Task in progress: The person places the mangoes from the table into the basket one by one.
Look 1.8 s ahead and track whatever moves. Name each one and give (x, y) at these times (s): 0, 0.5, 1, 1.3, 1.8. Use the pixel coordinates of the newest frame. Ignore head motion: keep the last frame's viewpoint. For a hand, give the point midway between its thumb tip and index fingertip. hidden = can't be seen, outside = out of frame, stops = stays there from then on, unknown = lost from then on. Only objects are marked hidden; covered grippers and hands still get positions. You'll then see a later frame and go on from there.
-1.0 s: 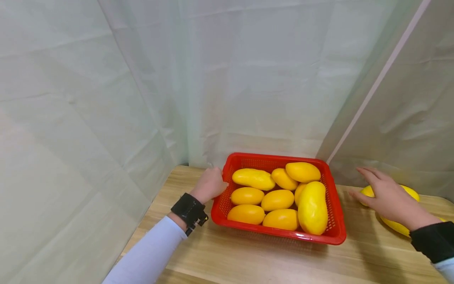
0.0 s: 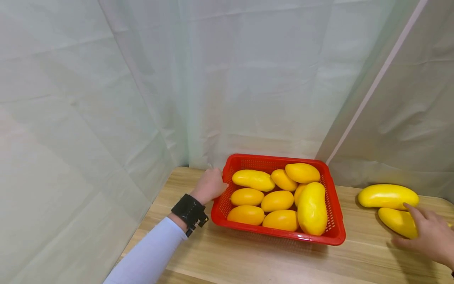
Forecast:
long yellow mango: (407, 225) (409, 227) (408, 232) (401, 232) hidden
right hand: (394, 221) (403, 228) (405, 239) (396, 237) unknown

